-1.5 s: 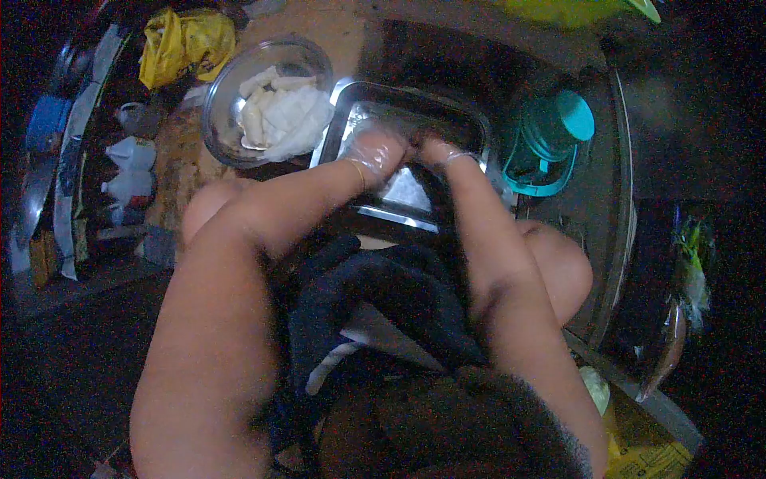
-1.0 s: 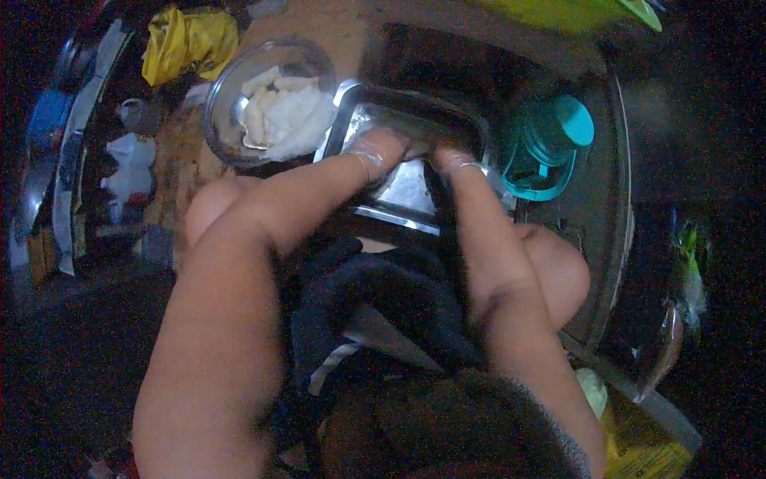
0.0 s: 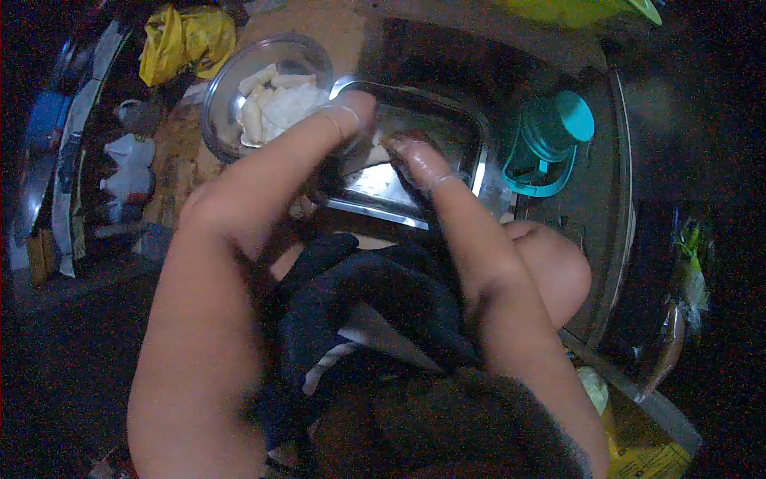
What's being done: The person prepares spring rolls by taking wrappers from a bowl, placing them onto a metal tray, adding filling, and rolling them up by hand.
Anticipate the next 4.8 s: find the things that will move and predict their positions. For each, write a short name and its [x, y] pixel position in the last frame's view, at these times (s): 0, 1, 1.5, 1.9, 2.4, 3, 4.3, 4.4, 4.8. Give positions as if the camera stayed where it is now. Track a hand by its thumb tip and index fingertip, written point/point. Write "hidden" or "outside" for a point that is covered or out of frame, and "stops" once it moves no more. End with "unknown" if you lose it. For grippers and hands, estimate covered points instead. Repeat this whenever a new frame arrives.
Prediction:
rolled white spring roll: [371, 157] [389, 154] [401, 161] [408, 158] [411, 153] [412, 150] [415, 121] [422, 118] [438, 133]
left hand: [367, 126]/[363, 117] [372, 151]/[365, 148] [393, 168]/[391, 162] [397, 157]/[395, 149] [404, 144]/[396, 132] [411, 153]/[402, 138] [423, 113]/[416, 109] [430, 122]/[422, 111] [433, 150]/[420, 141]
right hand: [391, 156]/[386, 145] [417, 170]/[413, 165] [410, 166]/[411, 157] [413, 162]/[423, 150] [415, 163]/[425, 151] [411, 148]/[421, 137] [436, 123]/[428, 111] [439, 120]/[432, 113] [440, 137]/[432, 122]

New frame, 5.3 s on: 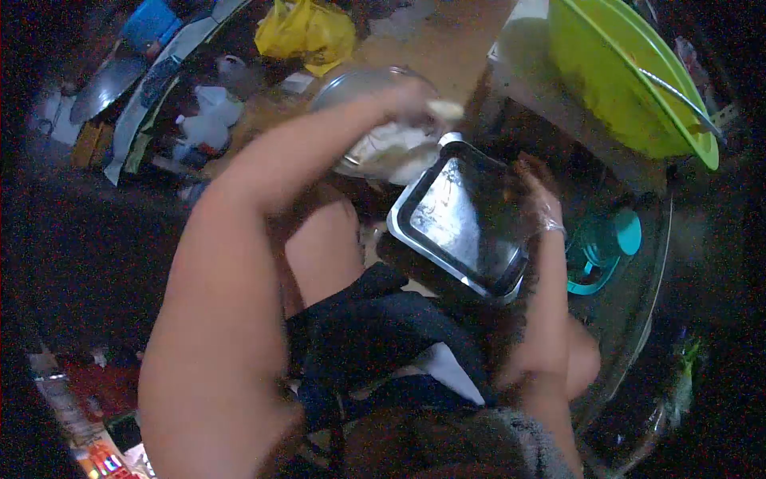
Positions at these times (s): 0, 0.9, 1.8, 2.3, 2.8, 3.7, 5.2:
thin white spring roll wrapper: hidden hidden hidden [422, 149] [413, 159] [402, 143] [538, 169]
left hand: [439, 128]/[430, 117] [367, 88]/[354, 85] [426, 157]/[418, 141] [430, 156]/[411, 149] [416, 149]/[405, 146] [385, 81]/[377, 81] [467, 96]/[467, 100]
right hand: [517, 167]/[519, 163] [516, 149]/[516, 148] [606, 194]/[600, 185] [582, 207]/[578, 202] [559, 216]/[557, 212] [556, 222]/[554, 218] [601, 161]/[591, 144]

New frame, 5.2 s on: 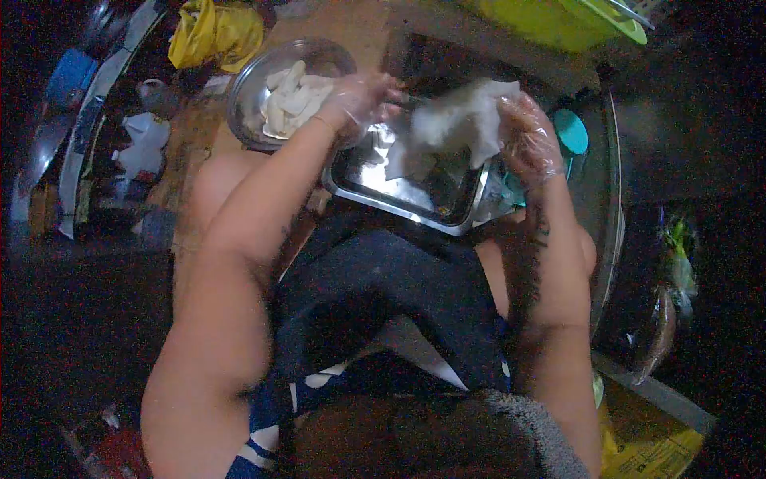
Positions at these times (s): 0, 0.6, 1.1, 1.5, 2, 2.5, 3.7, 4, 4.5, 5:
thin white spring roll wrapper: [461, 122] [518, 151] [484, 131] [471, 153] [492, 116] [480, 123] [441, 110] [424, 162] [433, 164] [433, 164]
left hand: [397, 82]/[400, 86] [417, 169]/[421, 164] [362, 95]/[356, 74] [430, 111]/[425, 101] [482, 119]/[471, 111] [464, 93]/[454, 85] [416, 108]/[415, 101] [376, 168]/[375, 165] [376, 85]/[370, 72] [378, 65]/[372, 61]
right hand: [512, 102]/[502, 92] [552, 135]/[544, 123] [532, 109]/[517, 96] [517, 112]/[507, 106] [503, 113]/[503, 100] [506, 110]/[499, 93] [476, 132]/[467, 117] [427, 156]/[421, 151] [619, 13]/outside unknown

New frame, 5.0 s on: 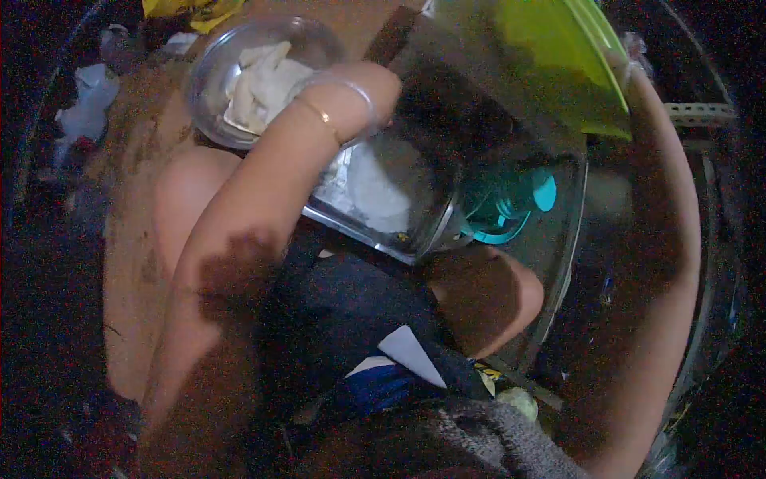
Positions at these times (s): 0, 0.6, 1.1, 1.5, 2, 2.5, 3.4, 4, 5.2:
thin white spring roll wrapper: [387, 182] [393, 188] [400, 166] [397, 177] [401, 181] [404, 185] [402, 188] [384, 197] [390, 201]
clump of orange filling: hidden hidden hidden hidden hidden hidden hidden [476, 178] [386, 211]
left hand: [382, 115]/[375, 103] [374, 149]/[368, 147] [383, 178]/[377, 164] [364, 177]/[365, 167] [378, 193]/[382, 189] [383, 198]/[381, 194] [377, 205]/[379, 201] [347, 190]/[347, 183] [374, 242]/[370, 238]

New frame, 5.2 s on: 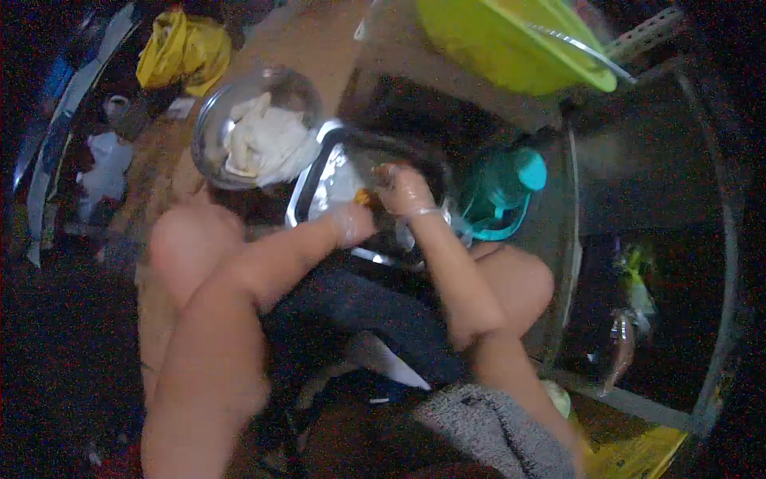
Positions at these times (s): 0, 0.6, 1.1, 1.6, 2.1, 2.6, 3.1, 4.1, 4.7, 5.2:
clump of orange filling: hidden hidden hidden hidden [426, 79] [381, 196] hidden hidden hidden hidden
left hand: [363, 232]/[360, 231] [373, 196]/[376, 188] [373, 175]/[376, 172] [364, 157]/[366, 146] [349, 153]/[354, 146] [361, 193]/[361, 188] [360, 186]/[362, 185] [355, 217]/[355, 217] [362, 191]/[368, 182] [359, 177]/[358, 168]
right hand: [381, 186]/[382, 173] [479, 1]/[474, 8] [504, 15]/[503, 12] [517, 43]/[517, 40] [459, 82]/[451, 73] [378, 210]/[379, 194] [376, 203]/[382, 194] [405, 182]/[414, 176] [376, 213]/[380, 191] [374, 198]/[381, 190]

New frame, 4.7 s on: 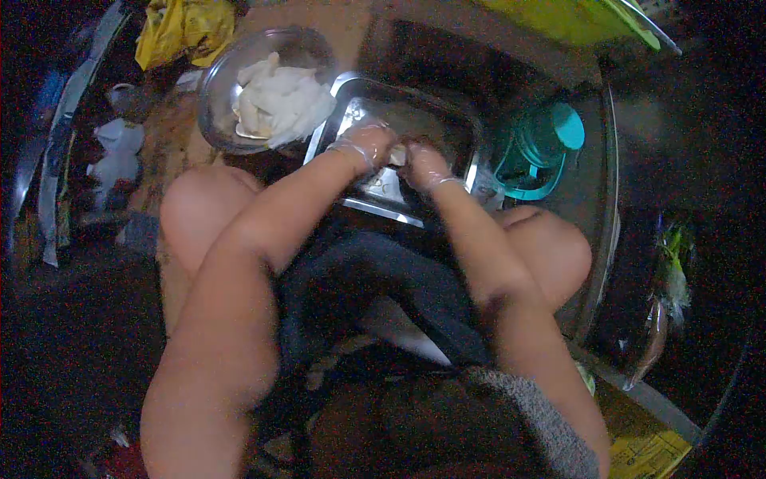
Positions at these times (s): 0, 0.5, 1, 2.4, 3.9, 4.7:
thin white spring roll wrapper: [399, 153] [397, 149] [407, 151] [408, 157] [414, 158] [418, 155]
left hand: [385, 149]/[392, 139] [382, 134]/[380, 124] [388, 154]/[393, 145] [392, 157]/[394, 147] [398, 150]/[396, 148] [411, 153]/[409, 145]
right hand: [401, 173]/[406, 149] [399, 157]/[407, 148] [400, 142]/[409, 138] [404, 166]/[408, 156] [421, 145]/[427, 133] [424, 146]/[431, 138]

